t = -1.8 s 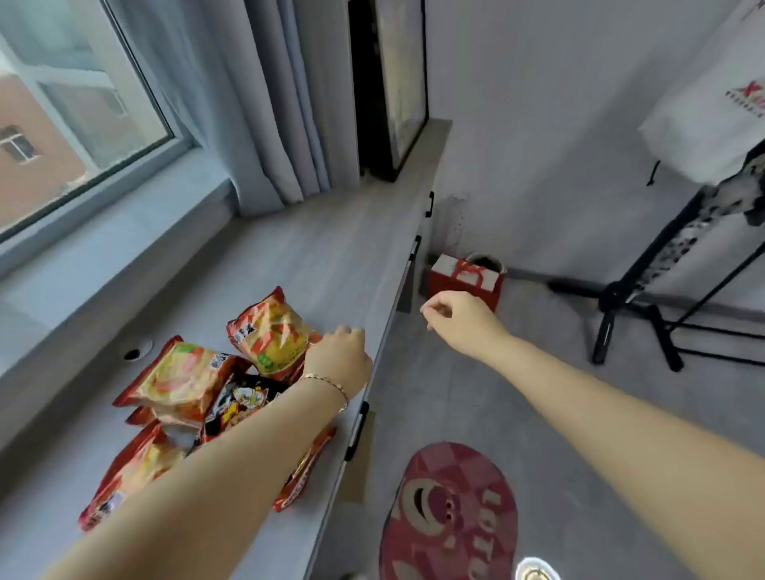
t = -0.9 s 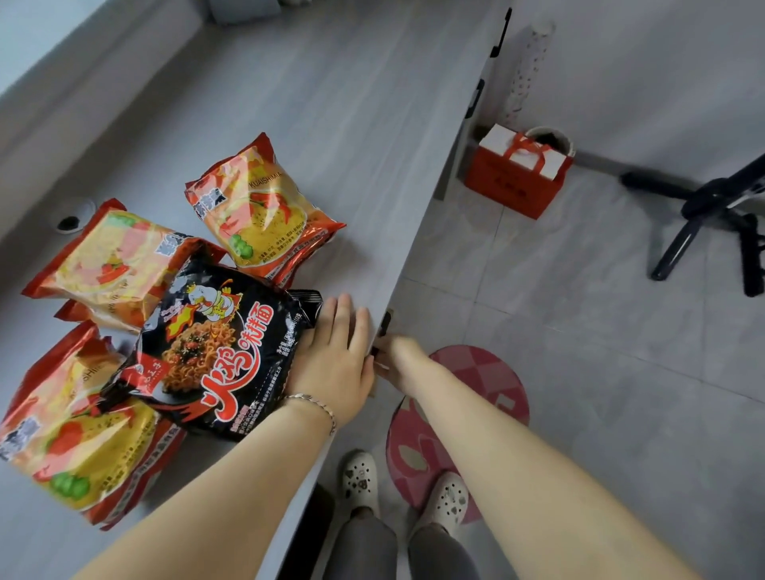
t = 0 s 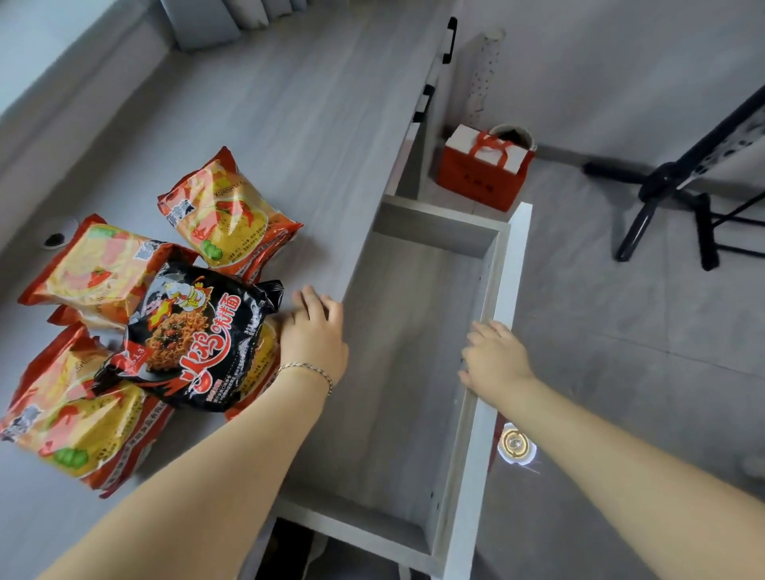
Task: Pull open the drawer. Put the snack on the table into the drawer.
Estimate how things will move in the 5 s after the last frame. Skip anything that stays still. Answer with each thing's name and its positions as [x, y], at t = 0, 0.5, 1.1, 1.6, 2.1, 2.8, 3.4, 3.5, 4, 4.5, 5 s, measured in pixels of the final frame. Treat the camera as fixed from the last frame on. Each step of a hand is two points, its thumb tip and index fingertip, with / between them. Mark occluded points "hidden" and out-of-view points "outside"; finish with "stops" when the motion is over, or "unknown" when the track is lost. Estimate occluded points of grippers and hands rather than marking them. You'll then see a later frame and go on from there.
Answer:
grey wooden drawer: [400, 377] [437, 389] [458, 378] stops
black noodle packet: [194, 335] [194, 335] [194, 335] [177, 335] [226, 310] [495, 341] [489, 347] stops
orange noodle packet: [78, 410] [78, 410] [78, 410] [86, 410] [99, 393] [419, 375] [401, 368] [401, 368] [401, 368] hidden hidden
orange noodle packet: [255, 365] [255, 365] [255, 365] [255, 365] [255, 365] [255, 365] [255, 365] [255, 365] [255, 364] [496, 350] [499, 354]
orange noodle packet: hidden hidden hidden hidden hidden [106, 411] [106, 411] [106, 411] [148, 418] [392, 379] [416, 371]
left hand: [340, 333]/[322, 290] [330, 337]/[319, 294] [236, 293]/[243, 264] [160, 429]/[124, 340] [190, 395]/[144, 308] [442, 405]/[425, 343] [292, 333]/[297, 318] [221, 345]/[198, 308] [194, 423]/[157, 352] [430, 412]/[411, 322] [419, 352]/[423, 319]
right hand: [458, 367]/[464, 349] [571, 401]/[561, 384] [372, 314]/[371, 302] [192, 408]/[202, 270] [235, 377]/[269, 249] [474, 358]/[520, 329] [351, 325]/[348, 303] [270, 355]/[287, 305] [252, 405]/[278, 311] [489, 352]/[520, 336] [468, 337]/[458, 325]

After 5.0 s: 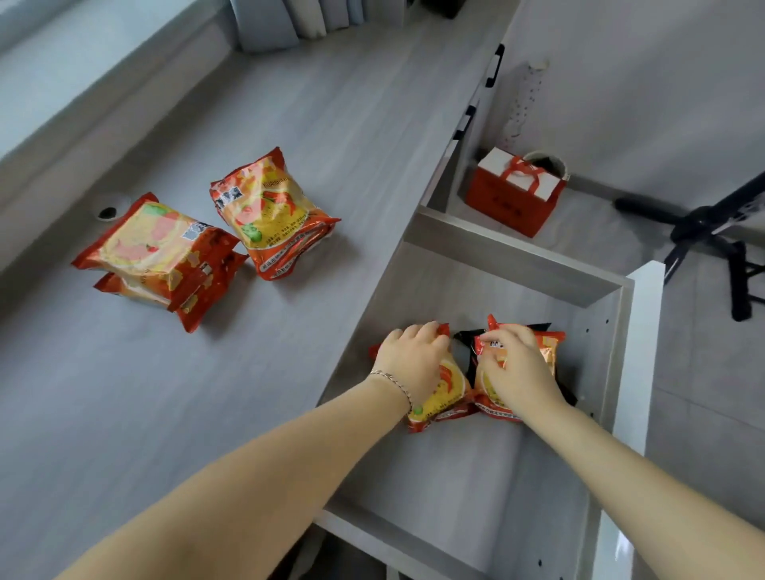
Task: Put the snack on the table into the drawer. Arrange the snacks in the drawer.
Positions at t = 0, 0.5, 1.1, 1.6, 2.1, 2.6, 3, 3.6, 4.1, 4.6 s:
orange noodle packet: [158, 248] [164, 244] [238, 212] [425, 323] [422, 318] [418, 312] stops
orange noodle packet: [270, 210] [265, 203] [379, 220] [497, 319] [486, 305] stops
orange noodle packet: [171, 288] [171, 288] [171, 288] [171, 288] [171, 288] [165, 269] [317, 285] [472, 444] [417, 481] [350, 457]
orange noodle packet: [293, 254] [293, 254] [293, 254] [293, 254] [293, 254] [277, 231] [479, 319] [480, 339] [473, 353] [473, 353]
left hand: [436, 360]/[443, 328] [223, 277]/[174, 216] [244, 265]/[229, 224] [414, 352]/[435, 307] [304, 259]/[302, 251] [195, 296]/[190, 284] [298, 292]/[281, 307] [435, 426]/[422, 436] [381, 428]/[346, 405] [361, 426]/[366, 405]
right hand: [487, 351]/[478, 338] [239, 262]/[273, 188] [360, 263]/[399, 211] [491, 323]/[515, 308] [370, 262]/[371, 246] [300, 245]/[303, 251] [514, 339]/[509, 343] [459, 367]/[452, 389] [437, 455]/[434, 452] [373, 448]/[372, 442]

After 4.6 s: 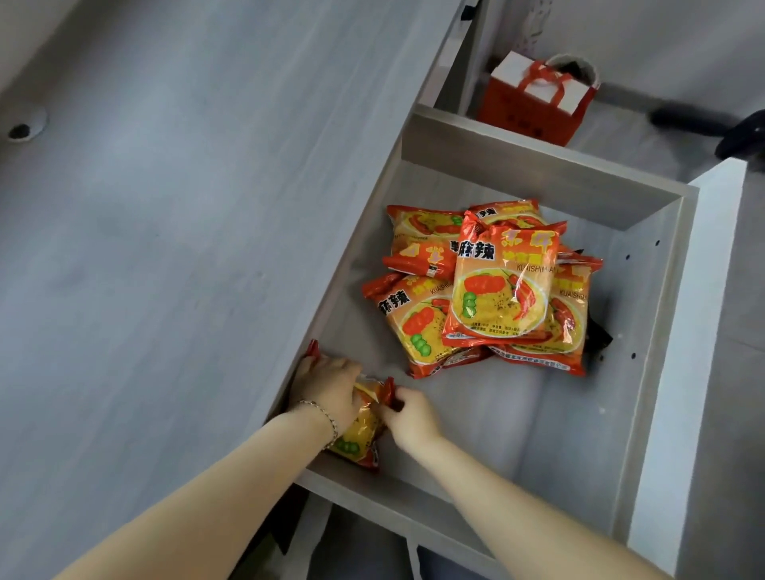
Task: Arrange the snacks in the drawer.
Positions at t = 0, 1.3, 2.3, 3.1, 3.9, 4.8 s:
orange noodle packet: [421, 321] [421, 321] [421, 321] [421, 321] [438, 336] [458, 444]
orange noodle packet: [502, 282] [502, 282] [502, 282] [469, 437] [450, 453] hidden
left hand: [360, 379]/[365, 355] [349, 378]/[347, 329] [390, 389]/[364, 378] [388, 389]/[367, 375] [439, 338]/[393, 292] [398, 375]/[390, 351]
right hand: [375, 402]/[375, 395] [364, 431]/[375, 393] [456, 330]/[473, 319] [454, 421]/[443, 394] [465, 356]/[456, 349] [444, 405]/[451, 390]

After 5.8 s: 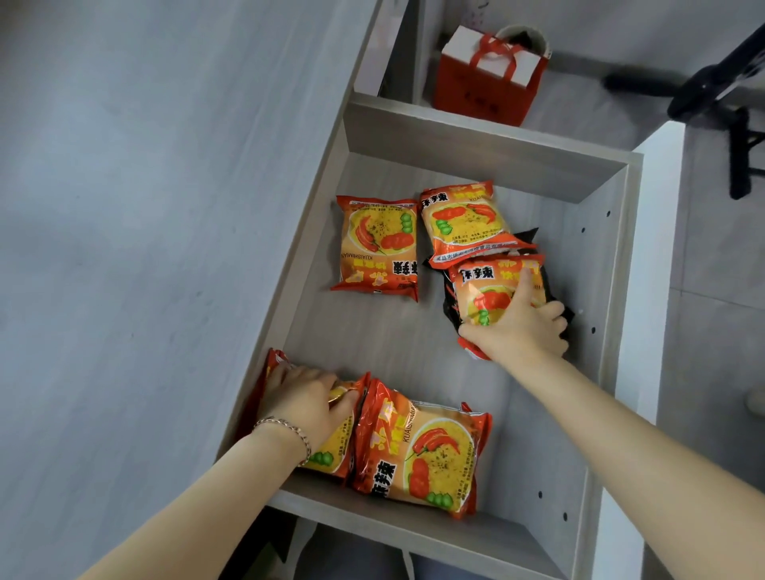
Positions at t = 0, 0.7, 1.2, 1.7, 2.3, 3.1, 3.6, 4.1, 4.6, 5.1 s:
orange noodle packet: [500, 299] [324, 329] [329, 329] [328, 340] hidden hidden hidden hidden hidden hidden
orange noodle packet: [379, 245] [379, 245] [373, 238] [372, 267] [352, 331] [342, 331] [339, 333] [339, 337] [333, 334] [324, 329]
orange noodle packet: [466, 224] [466, 224] [466, 224] [466, 224] [466, 224] [466, 224] [466, 224] [450, 224] [437, 331] [426, 350]
left hand: [359, 382]/[340, 377] [350, 388]/[292, 328] [342, 359]/[336, 329] [345, 259]/[349, 284] [328, 301]/[340, 279] [356, 289]/[348, 294] [366, 294]/[348, 303] [349, 298]/[342, 291] [376, 330]/[363, 293] [384, 326]/[370, 296]
right hand: [456, 329]/[526, 268] [317, 341]/[319, 306] [373, 256]/[405, 262] [380, 291]/[388, 307] [361, 310]/[379, 304] [359, 322]/[373, 304] [352, 374]/[359, 372] [412, 241]/[481, 193] [467, 357]/[423, 312] [446, 388]/[414, 329]

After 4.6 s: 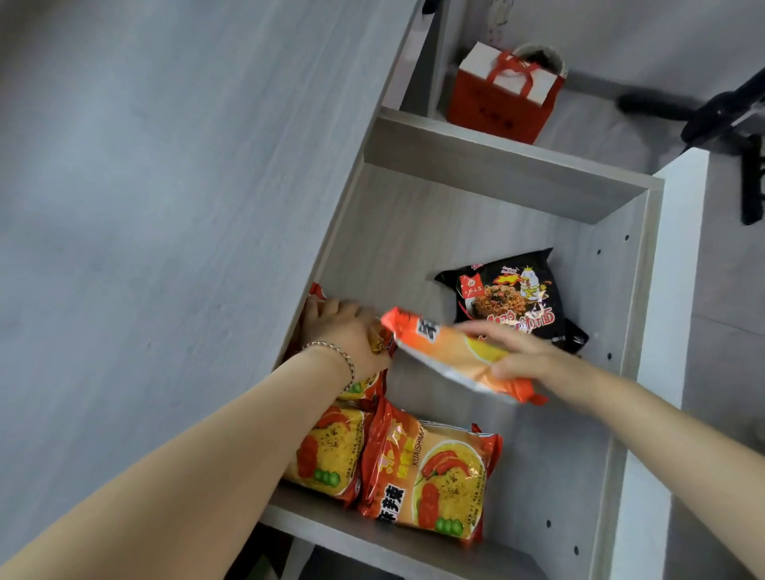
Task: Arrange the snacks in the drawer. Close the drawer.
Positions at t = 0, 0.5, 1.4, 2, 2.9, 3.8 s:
grey wooden drawer: [460, 347] [460, 347] [460, 347] [460, 347] [465, 369] [318, 273]
black noodle packet: [510, 301] [510, 301] [494, 245] [367, 262] [382, 260] hidden
orange noodle packet: [460, 355] [443, 371] [444, 380] [444, 380] [444, 380] hidden
left hand: [393, 348]/[380, 309] [401, 345]/[386, 312] [385, 343]/[343, 291] [370, 348]/[324, 290] [353, 278]/[319, 212] [295, 275]/[311, 243]
right hand: [493, 385]/[446, 334] [462, 412]/[430, 348] [513, 272]/[505, 269] [405, 277]/[409, 271] [636, 359]/[664, 314] [346, 271]/[338, 226]

